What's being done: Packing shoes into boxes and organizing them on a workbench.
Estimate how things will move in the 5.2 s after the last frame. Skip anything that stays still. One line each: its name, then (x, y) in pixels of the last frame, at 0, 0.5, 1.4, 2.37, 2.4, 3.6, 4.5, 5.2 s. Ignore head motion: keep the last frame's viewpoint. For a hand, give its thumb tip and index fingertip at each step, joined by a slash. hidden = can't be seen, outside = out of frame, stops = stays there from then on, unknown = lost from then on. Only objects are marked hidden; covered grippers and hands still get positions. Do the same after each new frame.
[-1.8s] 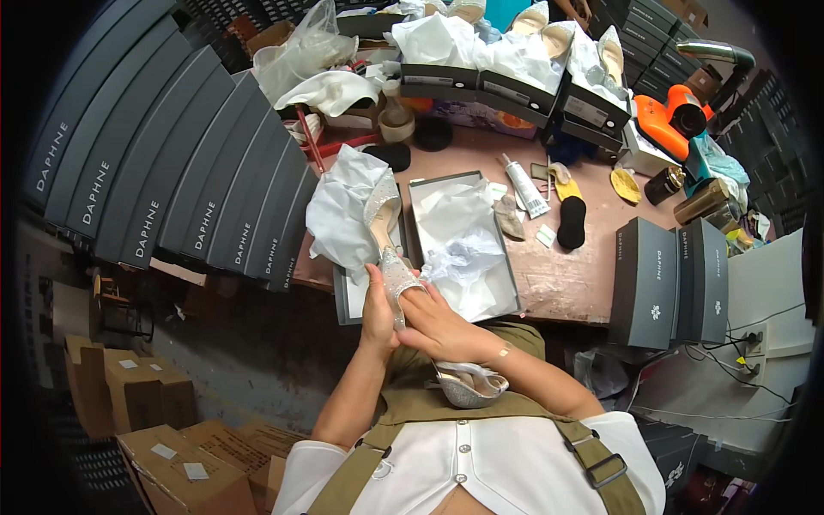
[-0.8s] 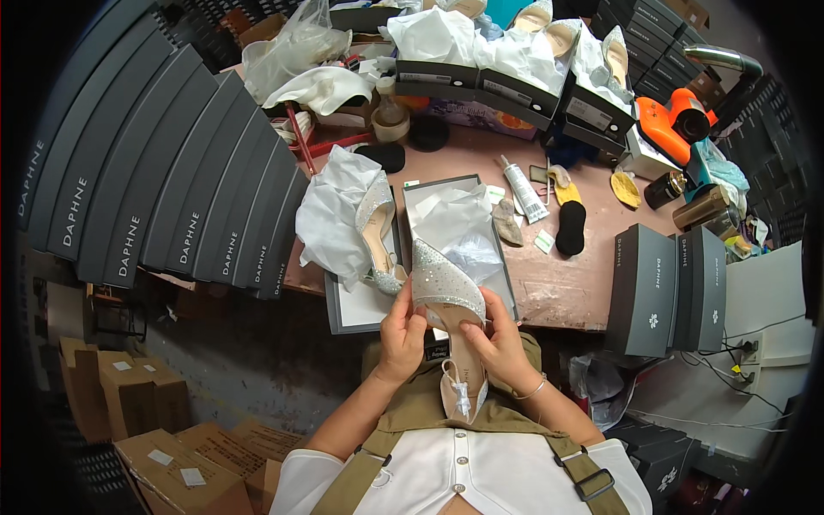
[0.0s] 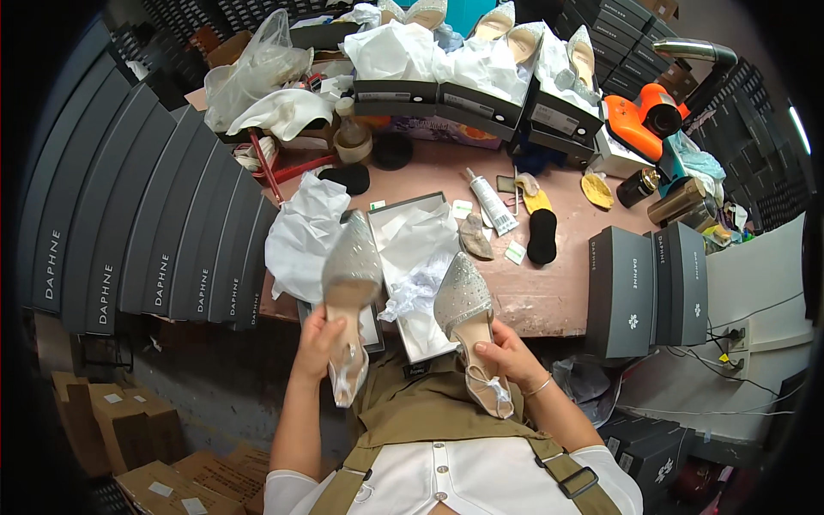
silver glitter high-heeled shoe: (472, 331) (484, 367) (480, 354) (450, 320) (449, 321) (576, 269) (574, 276) (574, 276)
silver glitter high-heeled shoe: (348, 309) (387, 374) (367, 364) (389, 339) (388, 340) (357, 291) (365, 303) (347, 278)
translucent plastic wrapping sheet: (412, 291) (412, 291) (412, 291) (412, 291) (412, 291) (412, 291) (412, 291) (401, 277)
left hand: (342, 319)/(348, 304) (379, 380)/(388, 357) (355, 378)/(360, 362) (392, 345)/(428, 350) (393, 345)/(429, 349) (347, 296)/(359, 277) (313, 325)/(333, 304) (397, 300)/(377, 255)
right hand: (475, 345)/(466, 321) (486, 373)/(478, 344) (490, 362)/(490, 332) (453, 318)/(444, 345) (454, 317)/(445, 345) (579, 283)/(583, 268) (417, 340)/(409, 329) (434, 283)/(426, 272)

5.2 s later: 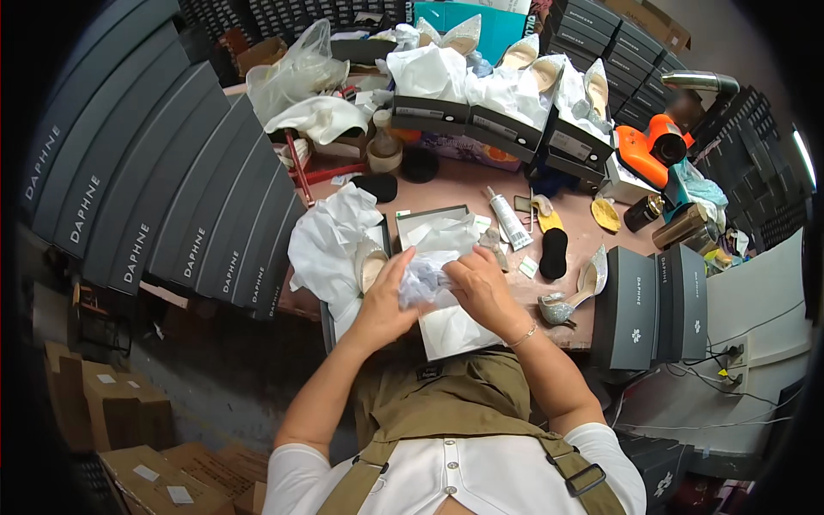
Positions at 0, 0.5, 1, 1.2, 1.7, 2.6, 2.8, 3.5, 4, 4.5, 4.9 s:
silver glitter high-heeled shoe: (372, 270) (372, 270) (372, 270) (372, 270) (372, 270) (372, 270) (372, 270) (372, 270) (372, 270) (381, 290) (382, 392)
translucent plastic wrapping sheet: (426, 278) (429, 297) (446, 332) (439, 311) (347, 316) (412, 333) (436, 340) (438, 345) (408, 345) (438, 296) (424, 299)
left hand: (422, 297)/(407, 255) (387, 276)/(375, 252) (412, 300)/(408, 288) (375, 303)/(375, 287) (326, 286)/(315, 271) (371, 324)/(371, 316) (362, 327)/(362, 324) (356, 337)/(354, 330) (351, 330)/(343, 320) (381, 297)/(384, 294) (348, 347)/(405, 353)
right hand: (456, 286)/(449, 274) (536, 296)/(535, 272) (463, 305)/(451, 305) (490, 279)/(479, 274) (434, 289)/(426, 276) (492, 307)/(492, 301) (537, 314)/(537, 309) (559, 326)/(562, 319) (449, 337)/(446, 328) (486, 301)/(482, 297) (462, 303)/(456, 292)

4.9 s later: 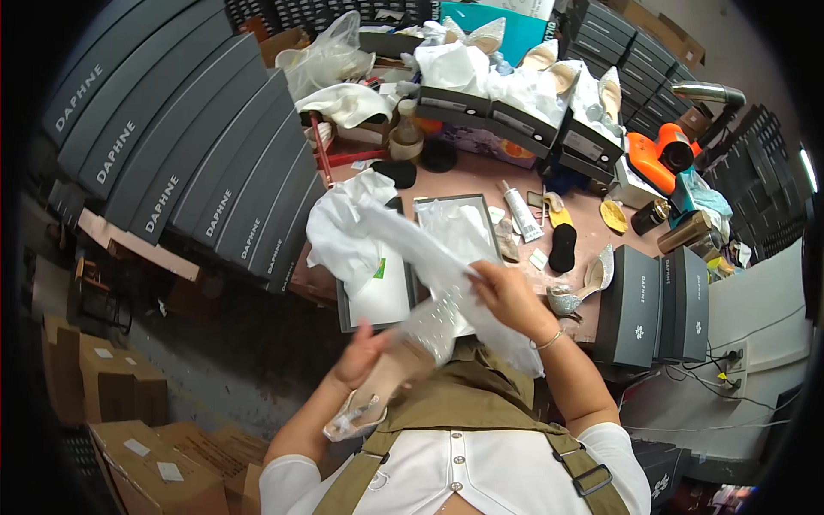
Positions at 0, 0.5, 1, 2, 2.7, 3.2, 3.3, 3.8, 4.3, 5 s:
silver glitter high-heeled shoe: (393, 367) (454, 394) (449, 382) (413, 361) (433, 340) (440, 327) (454, 343) (461, 337) (463, 333) (467, 325)
translucent plastic wrapping sheet: (444, 270) (425, 314) (422, 329) (450, 334) (456, 306) (452, 288) (449, 310) (459, 295) (452, 286) (456, 277)
left hand: (363, 320)/(418, 331) (434, 336)/(440, 325) (450, 375)/(455, 347) (441, 320)/(449, 285) (445, 321)/(445, 286) (432, 294)/(418, 264) (441, 302)/(425, 272) (448, 313)/(436, 273) (441, 312)/(430, 270) (452, 298)/(438, 268)
right hand: (477, 283)/(472, 272) (485, 333)/(483, 330) (507, 339)/(502, 336) (474, 339)/(469, 327) (500, 294)/(508, 255) (462, 265)/(469, 263) (435, 283)/(442, 278) (463, 351)/(457, 328) (459, 314)/(473, 277) (476, 310)/(477, 274)

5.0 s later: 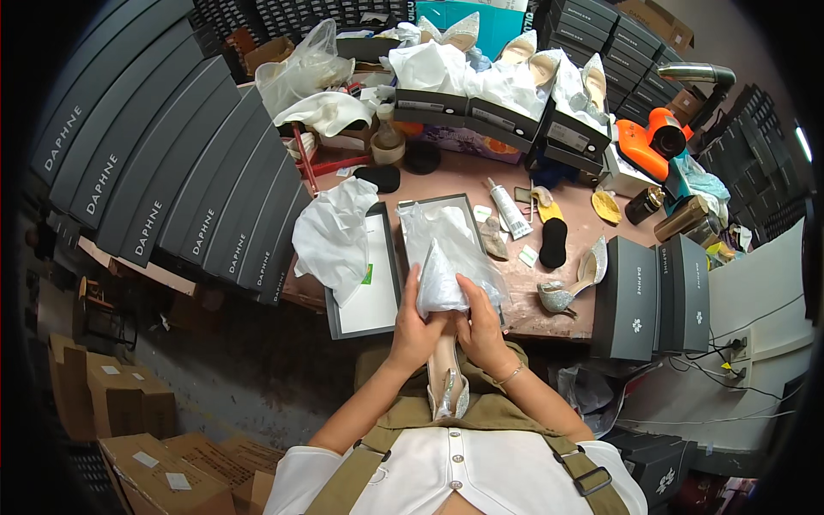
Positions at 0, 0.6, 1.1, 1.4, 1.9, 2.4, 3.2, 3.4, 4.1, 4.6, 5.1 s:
silver glitter high-heeled shoe: (578, 281) (578, 281) (578, 281) (578, 281) (578, 281) (578, 281) (578, 281) (578, 281) (578, 281) (493, 359) (473, 391)
silver glitter high-heeled shoe: (443, 330) (378, 256) stops
translucent plastic wrapping sheet: (453, 241) (448, 260) (425, 336) (444, 322) (446, 330) (453, 330) (415, 328) (444, 329) (579, 282) (505, 284) (430, 306)
left hand: (436, 301)/(421, 271) (402, 268)/(391, 207) (408, 318)/(398, 308) (359, 304)/(356, 300) (359, 334)/(356, 326) (349, 330)/(352, 322) (318, 307)/(340, 284) (343, 310)/(365, 284) (419, 273)/(427, 261) (498, 299)/(506, 287) (449, 344)/(476, 348)
right hand: (462, 311)/(459, 276) (488, 283)/(492, 265) (511, 336)/(511, 323) (520, 312)/(529, 306) (524, 309)/(526, 289) (551, 306)/(554, 304) (513, 340)/(512, 331) (556, 344)/(557, 326) (580, 288)/(573, 287) (515, 322)/(506, 318) (498, 333)/(483, 308)

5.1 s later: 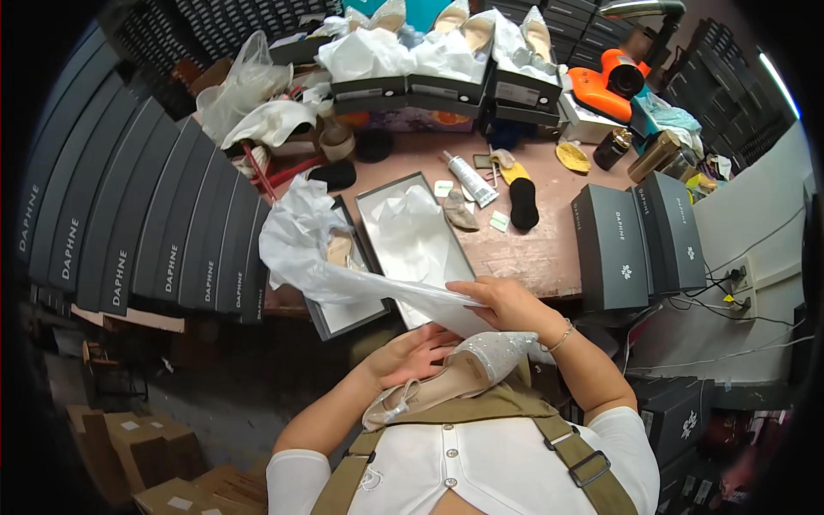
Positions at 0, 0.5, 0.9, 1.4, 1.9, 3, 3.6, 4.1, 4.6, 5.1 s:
silver glitter high-heeled shoe: (453, 373) (458, 359) (463, 353) (453, 354) (423, 354) (426, 327) (436, 320) (427, 326) (436, 321) (442, 318)
translucent plastic wrapping sheet: (399, 294) (424, 330) (442, 301) (435, 318) (459, 307) (458, 282) (431, 283) (412, 279) (418, 273) (427, 263)
left hand: (426, 329)/(459, 326) (444, 327)/(456, 319) (465, 341)/(472, 330) (449, 339)/(457, 330) (428, 323)/(429, 290) (419, 305)/(409, 273) (428, 292)/(412, 253) (416, 292)/(399, 256) (420, 294)/(401, 258) (421, 295)/(409, 252)
right hand: (477, 307)/(456, 284) (504, 322)/(494, 320) (514, 311)/(505, 305) (517, 300)/(507, 285) (466, 344)/(463, 336) (476, 265)/(481, 266) (459, 342)/(458, 305) (439, 313)/(436, 292) (447, 311)/(437, 248) (463, 290)/(447, 246)

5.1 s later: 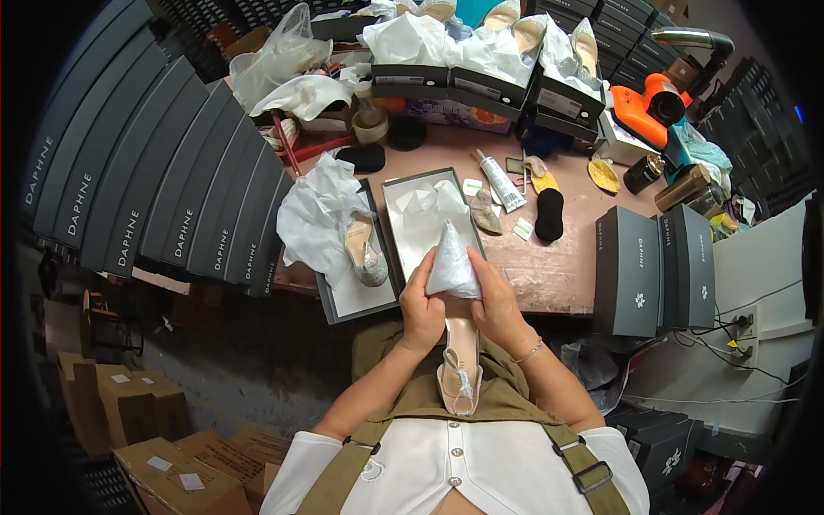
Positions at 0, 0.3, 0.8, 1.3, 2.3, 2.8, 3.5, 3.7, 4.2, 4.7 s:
silver glitter high-heeled shoe: (458, 322) (458, 318) (581, 273) (572, 268) stops
silver glitter high-heeled shoe: (362, 243) (362, 243) (362, 243) (374, 243) (424, 319) (424, 320) (423, 314) (429, 312) (391, 288) (425, 265)
translucent plastic wrapping sheet: hidden hidden hidden (367, 197) (424, 267) (427, 265) (421, 252) (421, 255) (369, 231) (410, 213)
translucent plastic wrapping sheet: (452, 264) (454, 264) (592, 243) (578, 237) stops
left hand: (436, 292)/(431, 247) (451, 285)/(441, 244) (340, 251)/(336, 243) (383, 282)/(385, 263) (410, 296)/(409, 261) (420, 295)/(426, 269) (412, 286)/(408, 241) (417, 287)/(414, 251) (378, 273)/(388, 266) (381, 267)/(390, 245)
right hand: (480, 294)/(471, 248) (474, 299)/(476, 254) (593, 269)/(605, 248) (413, 241)/(422, 191) (453, 294)/(435, 254) (450, 300)/(440, 256) (434, 281)/(429, 235) (442, 278)/(425, 244) (458, 303)/(452, 249) (461, 349)/(429, 297)

